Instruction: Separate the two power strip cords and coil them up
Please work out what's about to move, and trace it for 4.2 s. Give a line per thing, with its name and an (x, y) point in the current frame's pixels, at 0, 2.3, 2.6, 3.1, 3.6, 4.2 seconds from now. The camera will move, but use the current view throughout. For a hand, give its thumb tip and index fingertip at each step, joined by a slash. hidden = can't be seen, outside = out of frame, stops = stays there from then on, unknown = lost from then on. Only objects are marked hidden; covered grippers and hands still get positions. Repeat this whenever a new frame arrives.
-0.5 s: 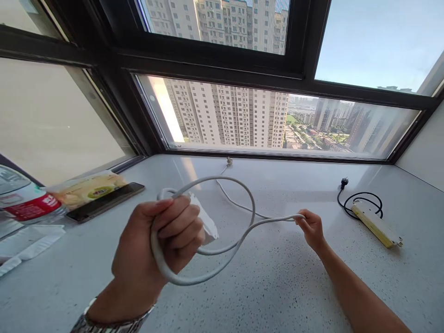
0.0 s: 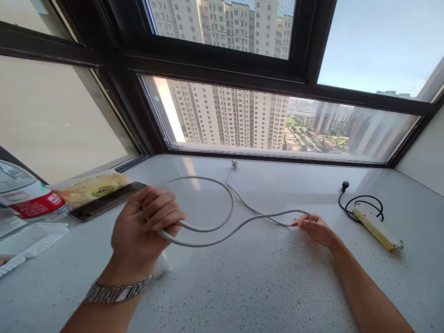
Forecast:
white power strip with grey-white cord: (186, 231) (283, 180) (207, 170) (260, 204) (251, 211) (246, 210)
left hand: (159, 187)/(143, 206) (281, 137)/(284, 181) (240, 177)/(210, 193) (288, 227)/(271, 239) (282, 218)/(277, 229) (275, 213)/(262, 225)
right hand: (304, 222)/(304, 230) (284, 222)/(296, 233) (302, 210)/(315, 224) (294, 217)/(286, 219) (297, 230)/(283, 218) (261, 274)/(268, 275)

